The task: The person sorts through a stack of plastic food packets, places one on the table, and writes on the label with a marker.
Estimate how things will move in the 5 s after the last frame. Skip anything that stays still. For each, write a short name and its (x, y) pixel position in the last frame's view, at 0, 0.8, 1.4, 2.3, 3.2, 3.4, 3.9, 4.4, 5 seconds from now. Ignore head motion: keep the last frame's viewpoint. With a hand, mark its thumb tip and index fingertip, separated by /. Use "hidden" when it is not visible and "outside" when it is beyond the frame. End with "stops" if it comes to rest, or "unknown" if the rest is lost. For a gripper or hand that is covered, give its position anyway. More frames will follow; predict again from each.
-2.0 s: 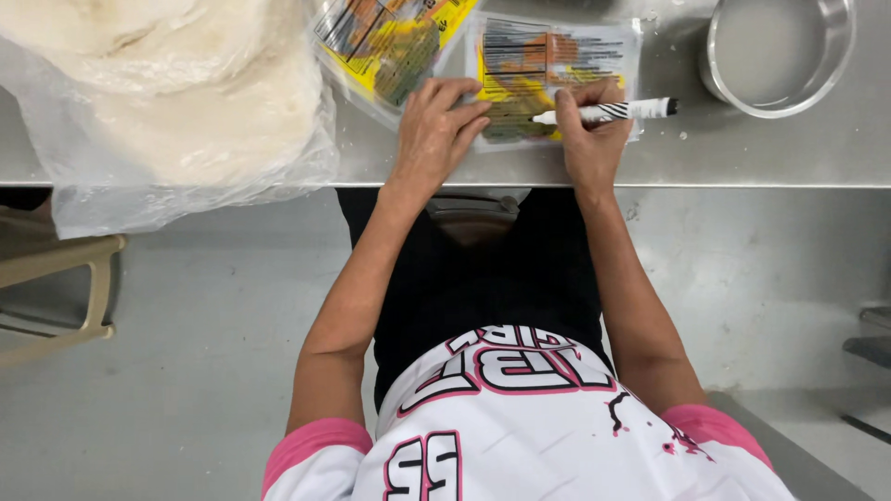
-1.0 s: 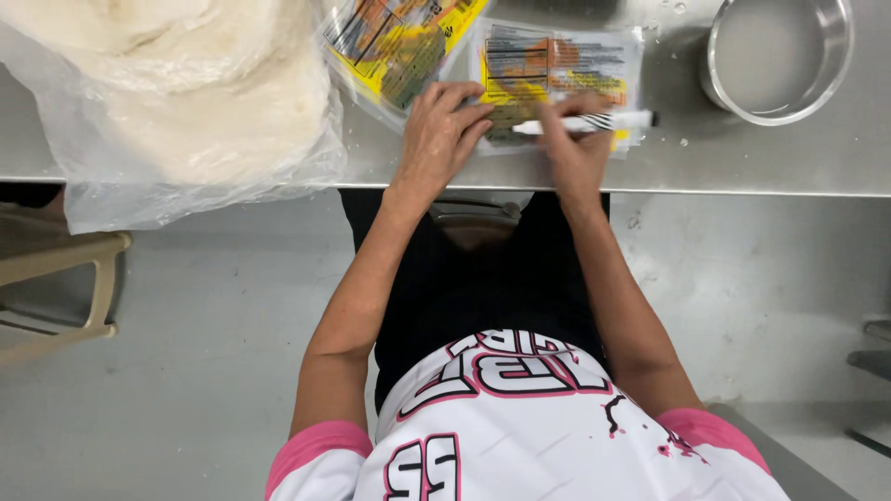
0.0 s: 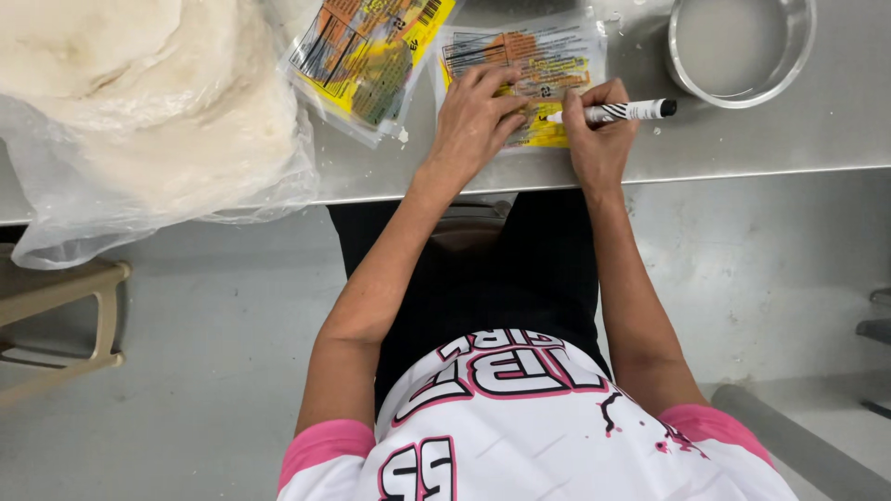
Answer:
white marker with black stripes: (613, 113) (615, 113) (651, 110) (568, 118) (552, 127) (617, 129) (598, 138) (598, 137) (672, 127)
yellow printed plastic packet: (521, 84) (521, 84) (429, 23) (362, 47) stops
left hand: (524, 121)/(525, 100) (526, 117)/(526, 102) (424, 40)/(424, 18) (456, 135)/(455, 121) (453, 137)/(451, 119) (464, 116)/(470, 104) (526, 132)/(529, 113) stops
right hand: (571, 92)/(583, 112) (575, 90)/(586, 110) (605, 83)/(618, 105) (527, 100)/(538, 117) (505, 111)/(518, 123) (578, 104)/(588, 127) (560, 116)/(569, 134) (559, 114)/(569, 132) (631, 101)/(644, 126)

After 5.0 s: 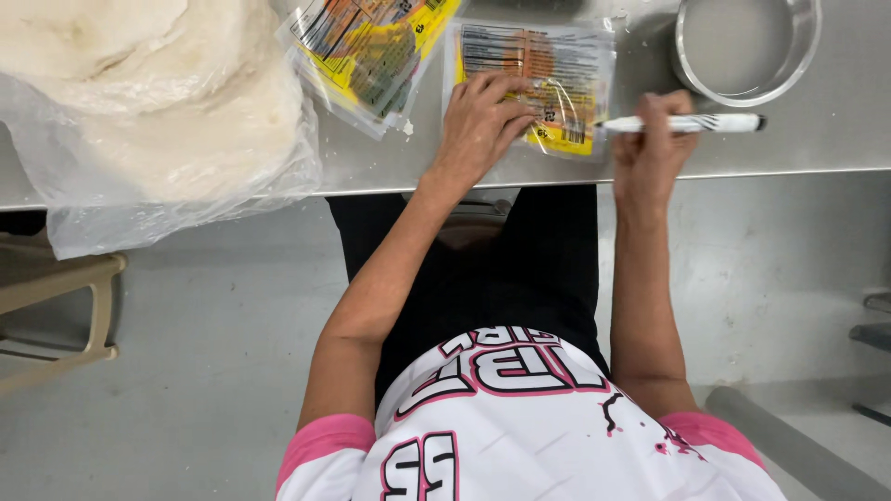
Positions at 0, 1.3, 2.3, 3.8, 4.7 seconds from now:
white marker with black stripes: (681, 124) (547, 101) (552, 120) (620, 119) (726, 111)
yellow printed plastic packet: (532, 86) (371, 38) stops
yellow printed plastic packet: hidden (531, 81) (531, 81) (531, 81) (536, 31)
left hand: (534, 123)/(532, 112) (463, 126)/(463, 111) (462, 127)/(464, 111) (543, 111)/(541, 97) (496, 55)/(505, 43)
right hand: (640, 97)/(653, 122) (503, 91)/(519, 103) (510, 107)/(524, 121) (581, 94)/(593, 114) (713, 74)/(696, 108)

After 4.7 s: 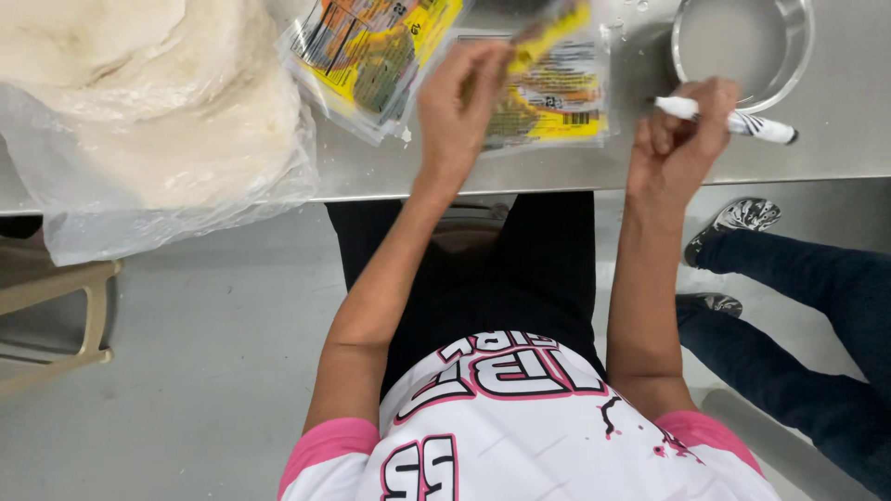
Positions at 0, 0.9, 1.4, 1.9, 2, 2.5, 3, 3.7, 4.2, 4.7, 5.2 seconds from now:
white marker with black stripes: (724, 120) (565, 101) (575, 107) (522, 119) (546, 113) (610, 117) (614, 119) (681, 116) (624, 103) (555, 109) (573, 115)
yellow printed plastic packet: (536, 38) (375, 44) (375, 44) (375, 44) (375, 44) (375, 44) (375, 44) (375, 44) hidden hidden hidden
yellow printed plastic packet: (540, 95) (540, 95) (540, 95) (540, 95) (540, 95) (540, 95) (540, 95) (531, 87) (397, 33) (385, 39) (385, 39)
left hand: (496, 62)/(505, 50) (463, 123)/(462, 105) (460, 123)/(460, 107) (461, 123)/(459, 107) (459, 124)/(458, 106) (533, 119)/(530, 101) (530, 118)/(530, 101) (532, 111)/(527, 107) (405, 19)/(421, 9) (470, 130)/(465, 111) (468, 130)/(465, 115)
right hand: (712, 83)/(694, 116) (527, 81)/(535, 101) (535, 86)/(547, 106) (480, 107)/(492, 122) (500, 98)/(514, 110) (573, 94)/(583, 113) (577, 93)/(586, 113) (647, 84)/(649, 105) (578, 77)/(587, 97) (511, 97)/(527, 113) (531, 101)/(547, 119)

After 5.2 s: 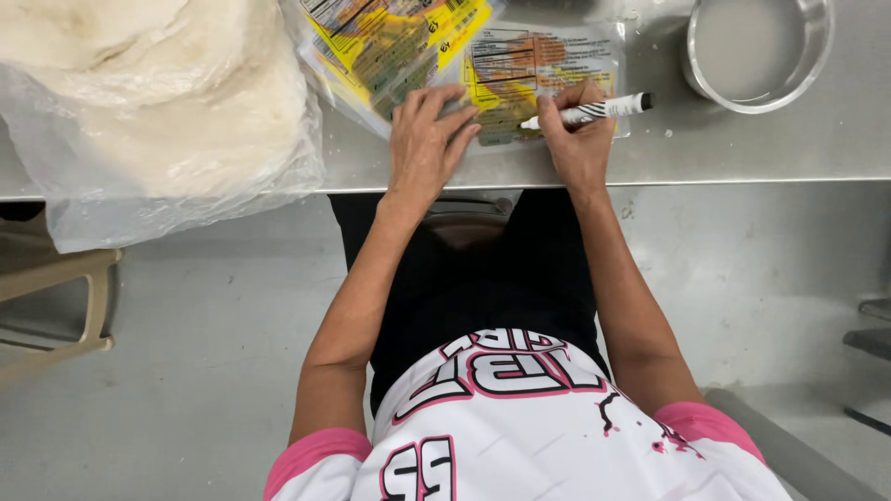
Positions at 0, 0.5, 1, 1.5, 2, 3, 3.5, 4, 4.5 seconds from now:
white marker with black stripes: (586, 111) (558, 126) (639, 119) (625, 125) (627, 123) (657, 101) (551, 92) (568, 102) (534, 112)
yellow printed plastic packet: (543, 84) (543, 84) (543, 84) (543, 84) (543, 84) (428, 14) (392, 24) stops
left hand: (478, 125)/(476, 110) (479, 126)/(477, 108) (471, 111)/(476, 99) (539, 124)/(536, 103) (540, 122)/(536, 104) (427, 2)/(431, 2) (461, 101)/(460, 84) (463, 119)/(464, 105) (458, 113)/(459, 104)
right hand: (543, 97)/(559, 115) (512, 115)/(529, 128) (602, 91)/(610, 114) (584, 101)/(596, 122) (587, 99)/(596, 118) (611, 72)/(627, 99) (506, 79)/(522, 95) (523, 86)/(539, 103) (489, 99)/(506, 115)

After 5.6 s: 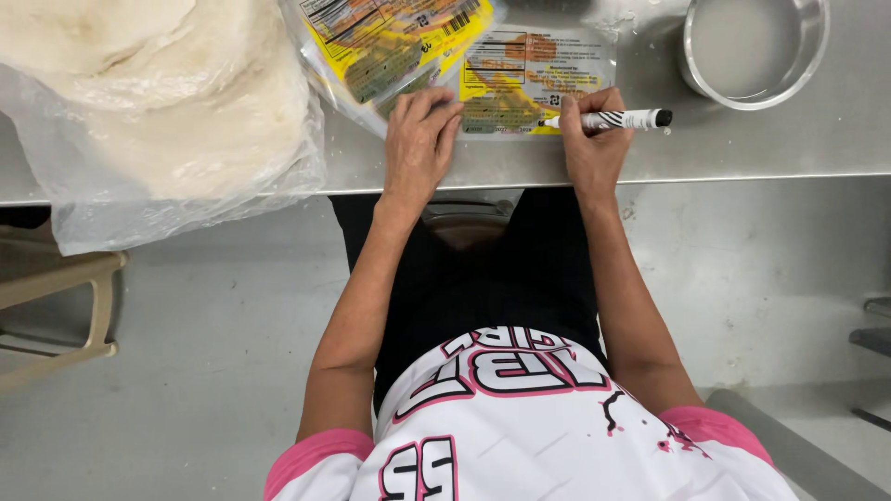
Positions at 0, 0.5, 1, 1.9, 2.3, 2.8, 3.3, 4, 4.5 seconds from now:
white marker with black stripes: (608, 120) (611, 121) (668, 130) (539, 102) (531, 94) (554, 108) (550, 109) (600, 144) (538, 197)
black marker cap: hidden hidden hidden hidden hidden outside (448, 4) (489, 113) (480, 172)
yellow printed plastic packet: (533, 82) (533, 82) (538, 85) (418, 46) (416, 46) outside outside stops
stack of yellow plastic packets: (379, 61) (379, 61) (379, 61) (416, 60) (414, 54) outside outside stops
left hand: (458, 116)/(461, 103) (456, 117)/(459, 106) (553, 52)/(542, 29) (402, 37)/(354, 26) (399, 25)/(398, 14) outside outside (479, 121)/(500, 99) (466, 138)/(482, 149)
right hand: (569, 99)/(579, 117) (574, 98)/(582, 118) (647, 105)/(644, 129) (507, 96)/(516, 127) (501, 89)/(507, 121) (537, 98)/(525, 125) (549, 87)/(521, 123) (600, 123)/(573, 113) (548, 209)/(536, 175)

